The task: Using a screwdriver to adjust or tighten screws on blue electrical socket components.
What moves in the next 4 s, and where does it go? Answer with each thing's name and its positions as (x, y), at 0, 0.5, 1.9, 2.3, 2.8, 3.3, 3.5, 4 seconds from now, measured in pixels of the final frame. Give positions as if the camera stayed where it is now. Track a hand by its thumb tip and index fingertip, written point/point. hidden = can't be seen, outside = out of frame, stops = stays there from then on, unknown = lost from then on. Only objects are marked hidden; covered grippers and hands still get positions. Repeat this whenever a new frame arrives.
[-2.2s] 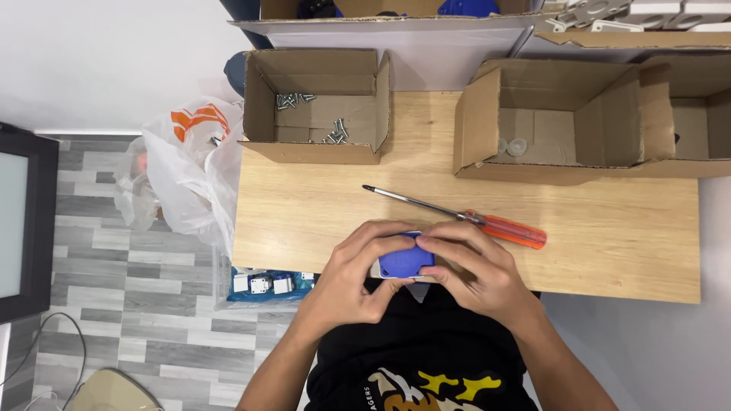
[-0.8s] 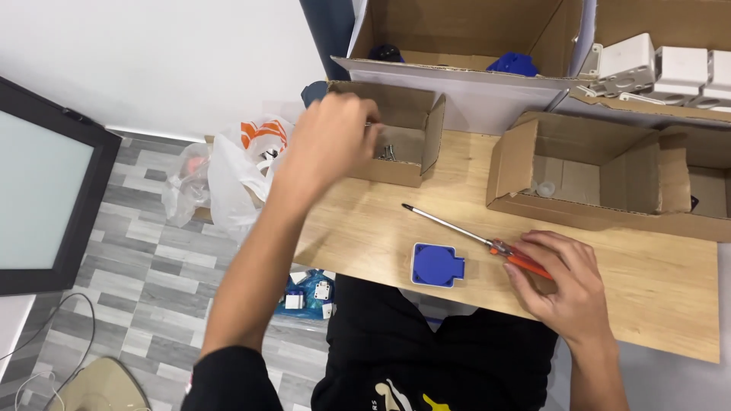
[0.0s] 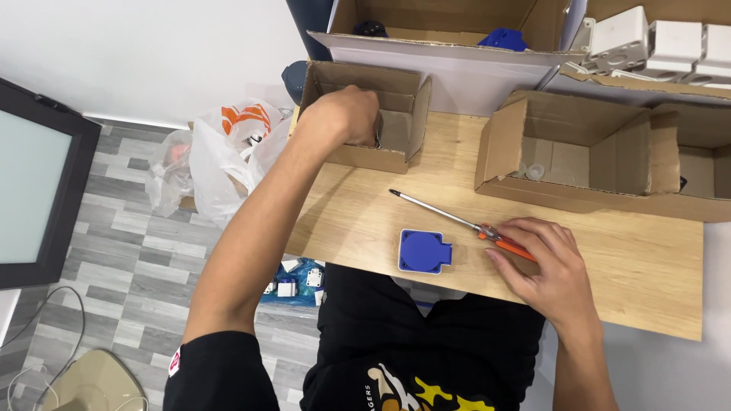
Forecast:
blue and white electrical socket: (423, 251) (423, 251) (423, 251) (423, 251) (423, 251) (444, 222) (450, 215) (451, 216)
orange-handled screwdriver: (480, 229) (483, 229) (507, 256) (518, 271) (620, 288) (601, 267) (575, 230) (525, 199)
small silver screw: hidden hidden (383, 212) (387, 230) (436, 248) (465, 241) (466, 221) (461, 204)
left hand: (368, 143)/(362, 119) (368, 129)/(374, 129) (378, 218)/(388, 211) (380, 232)/(391, 227) (420, 270)/(420, 233) (456, 246)/(456, 208) (464, 236)/(463, 199) (463, 234)/(463, 200)
right hand: (491, 248)/(498, 232) (491, 246)/(499, 231) (523, 283)/(552, 268) (546, 301)/(578, 281) outside/(708, 288) (696, 296)/(668, 256) (688, 257)/(677, 211) (638, 219)/(686, 148)

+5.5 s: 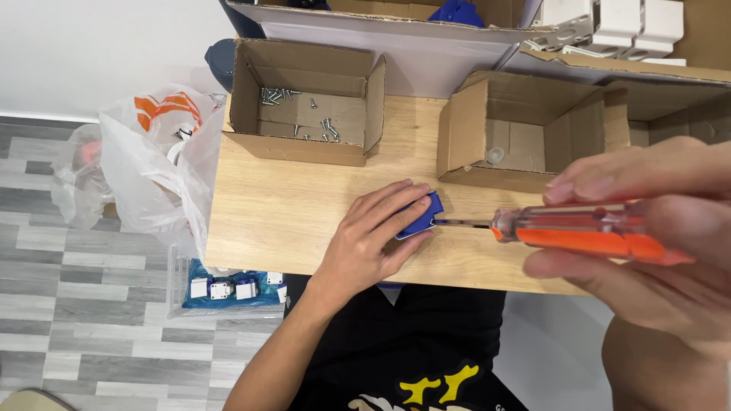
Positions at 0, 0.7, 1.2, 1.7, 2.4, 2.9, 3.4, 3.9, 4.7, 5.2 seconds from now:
orange-handled screwdriver: (497, 225) (495, 222) (493, 226) (497, 224) (493, 220) (493, 218) (496, 228) (494, 229) (487, 225) (482, 223)
right hand: (535, 262)/(622, 213) (523, 257)/(610, 223) (573, 245)/(625, 190) (580, 258)/(593, 182) (584, 254)/(585, 145) (514, 244)/(570, 161) (501, 257)/(567, 177) (568, 253)/(580, 171) (557, 244)/(573, 189) (539, 238)/(551, 186)

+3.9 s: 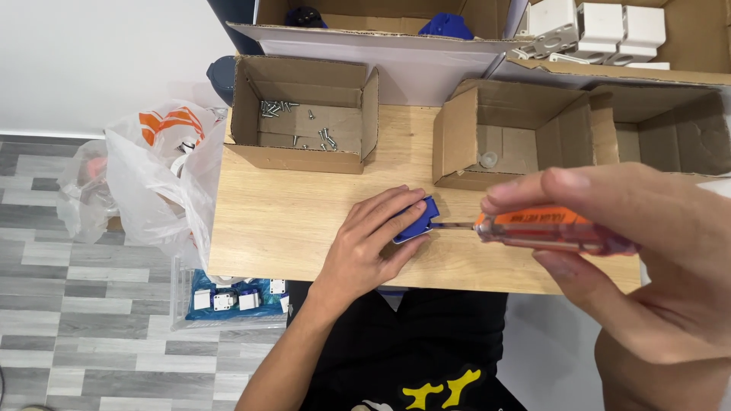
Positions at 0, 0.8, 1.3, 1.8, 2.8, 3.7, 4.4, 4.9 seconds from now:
orange-handled screwdriver: (480, 226) (474, 223) (468, 220) (477, 212) (440, 121) (403, 113) (498, 268) (491, 279)
small silver screw: hidden hidden hidden hidden (321, 119) (303, 102) (359, 245) (360, 257)
left hand: (429, 238)/(425, 205) (429, 237)/(426, 204) (429, 235)/(425, 207) (432, 234)/(424, 206) (425, 227)/(420, 210) (430, 247)/(408, 205) (354, 265)/(354, 231) (358, 264)/(359, 254)
right hand: (552, 247)/(554, 168) (542, 239)/(550, 185) (524, 234)/(528, 182) (487, 221)/(579, 149) (516, 132)/(514, 95) (465, 143)/(481, 120) (552, 287)/(596, 272) (541, 299)/(584, 285)

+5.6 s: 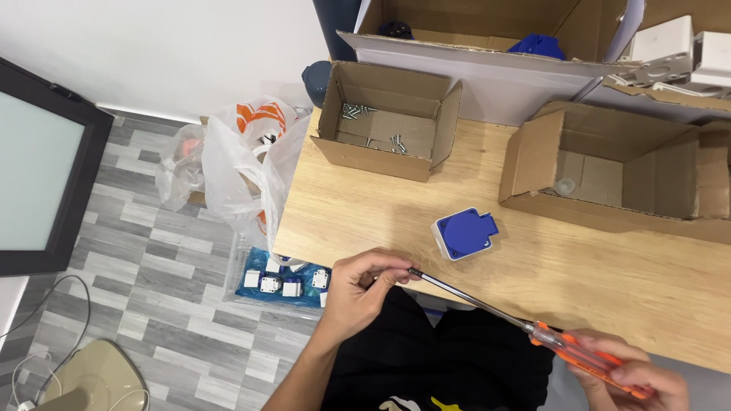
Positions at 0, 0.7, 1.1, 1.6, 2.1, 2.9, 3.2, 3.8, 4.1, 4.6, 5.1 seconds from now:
blue and white electrical socket: (464, 234) (464, 234) (464, 234) (483, 241) stops
orange-handled screwdriver: (530, 329) (619, 346) (662, 317) (631, 295) (587, 275) (585, 276) (588, 279) (590, 280) (584, 279) (583, 276) (573, 273)
small silver screw: (407, 269) (456, 272) (482, 274) (506, 269) (503, 260) (503, 260) (506, 262) (506, 262) (507, 262) stops
left hand: (404, 270)/(411, 268) (450, 318)/(459, 314) (450, 265)/(463, 212) (499, 275)/(498, 220) (499, 274)/(498, 217) (507, 273)/(498, 217) stops
right hand: (579, 373)/(615, 376) (700, 368)/outside outside outside (706, 321)/(702, 248) outside (669, 312)/outside (702, 311)/(694, 262) (621, 308)/outside (662, 308)/outside (708, 319)/outside

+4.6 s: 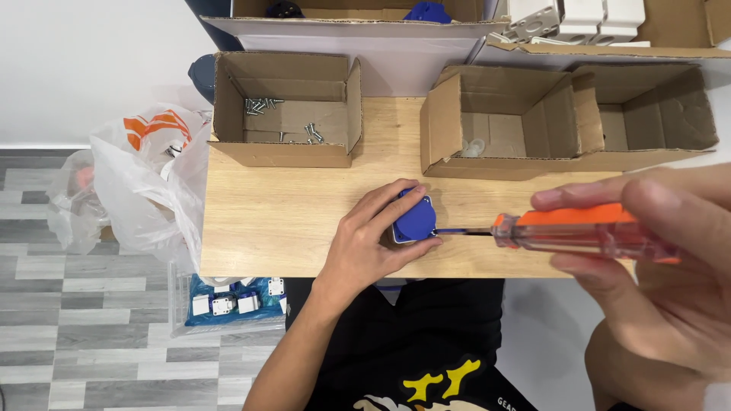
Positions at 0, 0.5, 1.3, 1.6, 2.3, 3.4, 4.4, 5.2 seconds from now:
orange-handled screwdriver: (497, 231) (486, 231) (495, 232) (490, 232) (494, 232) (490, 231) (483, 235) (484, 230)
right hand: (567, 243)/(664, 183) (599, 246)/(623, 195) (567, 248)/(628, 186) (552, 265)/(629, 189) (570, 262)/(611, 209) (528, 251)/(607, 205) (513, 257)/(550, 234) (527, 259)/(572, 182)

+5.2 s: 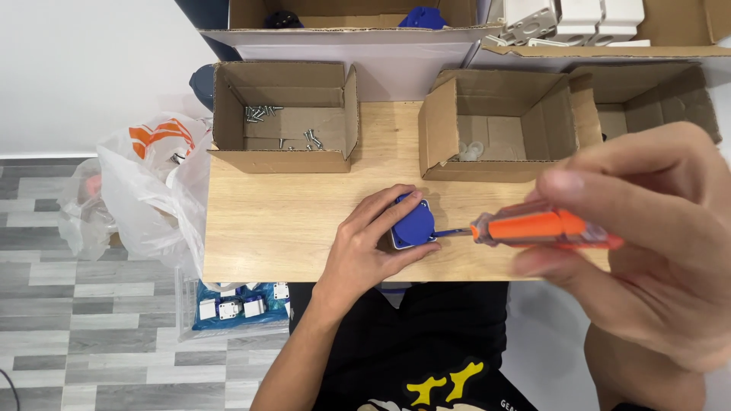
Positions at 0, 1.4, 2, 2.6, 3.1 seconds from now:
orange-handled screwdriver: (475, 231) (478, 231) (469, 238) (467, 240) (494, 250)
right hand: (520, 260)/(560, 182) (544, 247)/(542, 175) (519, 247)/(506, 205) (476, 247)/(556, 202) (554, 255)/(605, 218)

